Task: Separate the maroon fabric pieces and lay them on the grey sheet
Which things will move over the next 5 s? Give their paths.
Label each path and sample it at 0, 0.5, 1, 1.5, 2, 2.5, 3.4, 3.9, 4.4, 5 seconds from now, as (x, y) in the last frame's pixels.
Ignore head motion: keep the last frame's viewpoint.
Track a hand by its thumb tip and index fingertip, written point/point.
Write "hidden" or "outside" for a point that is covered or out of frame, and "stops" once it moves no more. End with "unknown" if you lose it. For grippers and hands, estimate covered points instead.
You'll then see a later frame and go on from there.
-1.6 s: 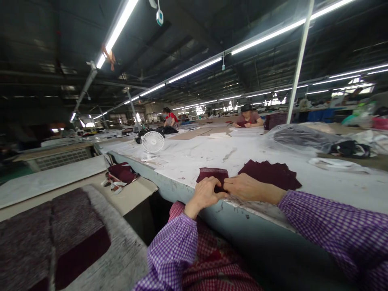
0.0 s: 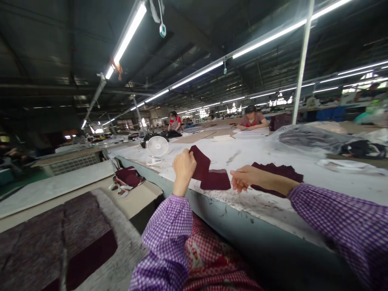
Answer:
maroon fabric pocket piece: (199, 163) (254, 213) (264, 218) (265, 218) (264, 219) (262, 218) (258, 218) (257, 217) (259, 197) (268, 173)
left hand: (192, 153)/(192, 156) (250, 199)/(251, 200) (254, 196)/(259, 195) (253, 196)/(259, 195) (253, 195)/(260, 197) (246, 197)/(251, 198) (229, 194)/(233, 197) (226, 194)/(230, 196) (222, 190)/(224, 188) (213, 181)/(216, 180)
right hand: (230, 170)/(234, 186) (251, 199)/(243, 182) (270, 190)/(265, 193) (271, 193)/(271, 198) (273, 194)/(267, 196) (269, 198)/(258, 200) (260, 197)/(241, 196) (253, 195)/(233, 198) (256, 183)/(255, 185) (231, 177)/(225, 172)

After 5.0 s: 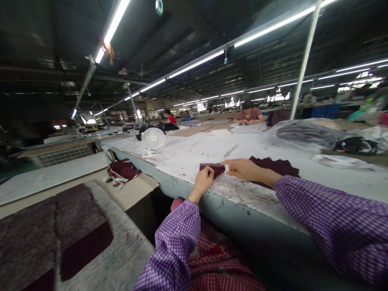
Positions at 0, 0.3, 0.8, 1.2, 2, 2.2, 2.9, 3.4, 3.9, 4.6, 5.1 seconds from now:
maroon fabric pocket piece: (215, 169) (211, 169) (213, 169) (199, 169) (152, 143) (181, 165) (249, 207) (258, 210) stops
left hand: (211, 174)/(214, 174) (214, 176)/(214, 176) (210, 171)/(211, 172) (186, 162)/(184, 165) (140, 153)/(140, 154) (175, 160)/(174, 162) (255, 201)/(253, 204) (247, 185)/(253, 186) (250, 186)/(254, 189) (250, 188)/(255, 191) (236, 188)/(239, 190)
right hand: (228, 171)/(223, 166) (220, 169)/(219, 173) (220, 160)/(221, 164) (219, 174)/(218, 175) unknown

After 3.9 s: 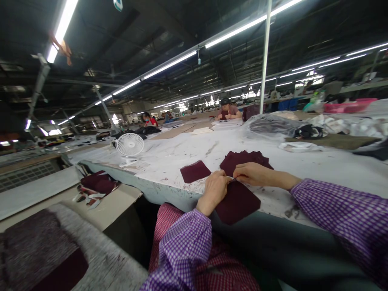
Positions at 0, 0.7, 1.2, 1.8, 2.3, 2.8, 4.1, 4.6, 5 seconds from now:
maroon fabric pocket piece: (237, 202) (237, 203) (235, 202) (235, 203) (233, 201) (233, 202) (233, 195) (242, 168) (240, 161)
maroon fabric pocket piece: (195, 171) (195, 171) (195, 171) (195, 171) (195, 171) (195, 171) (195, 170) (202, 172) (212, 192)
left hand: (229, 180)/(233, 183) (229, 182)/(234, 184) (216, 185)/(220, 185) (212, 185)/(214, 188) (206, 185)/(208, 187) (201, 183)/(204, 184) (202, 178)/(202, 176) (201, 179)/(205, 180) (209, 177)/(208, 177)
right hand: (238, 178)/(236, 181) (241, 174)/(234, 177) (237, 181)/(233, 187) (234, 183)/(219, 186) (232, 182)/(217, 186) (230, 178)/(213, 187) (225, 177)/(218, 176) (227, 171)/(220, 165) (225, 192)/(225, 197)

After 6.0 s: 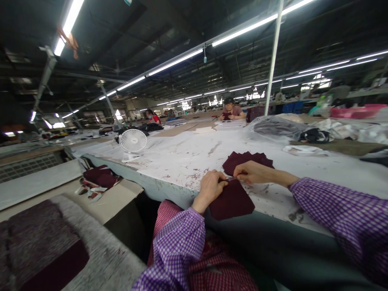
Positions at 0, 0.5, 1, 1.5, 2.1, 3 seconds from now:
left hand: (226, 183)/(226, 181) (221, 181)/(227, 181) (223, 180)/(230, 182) (212, 181)/(218, 183) (212, 182)/(214, 184) (205, 182)/(209, 185)
right hand: (240, 178)/(238, 181) (240, 180)/(238, 184) (240, 179)/(230, 181) (238, 184)/(230, 188) (233, 183)/(218, 184) (232, 178)/(213, 185)

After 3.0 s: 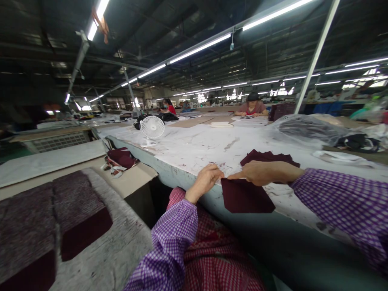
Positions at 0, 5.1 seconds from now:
left hand: (222, 175)/(225, 179) outside

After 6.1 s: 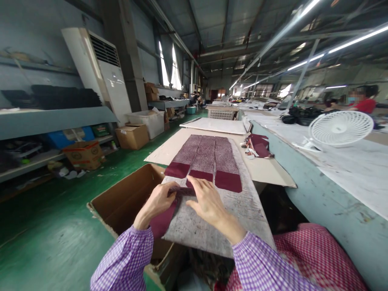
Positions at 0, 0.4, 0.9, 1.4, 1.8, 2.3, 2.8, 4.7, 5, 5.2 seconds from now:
long maroon fabric strip with grey interfacing: (173, 202) (165, 208) (162, 210) (354, 274) hidden outside outside outside outside outside
left hand: (177, 195)/(183, 190) (160, 209)/(168, 187) (152, 201)/(160, 200) unknown
right hand: (190, 199)/(187, 178) (194, 202)/(189, 201) (194, 206)/(188, 204) outside/(353, 207) unknown

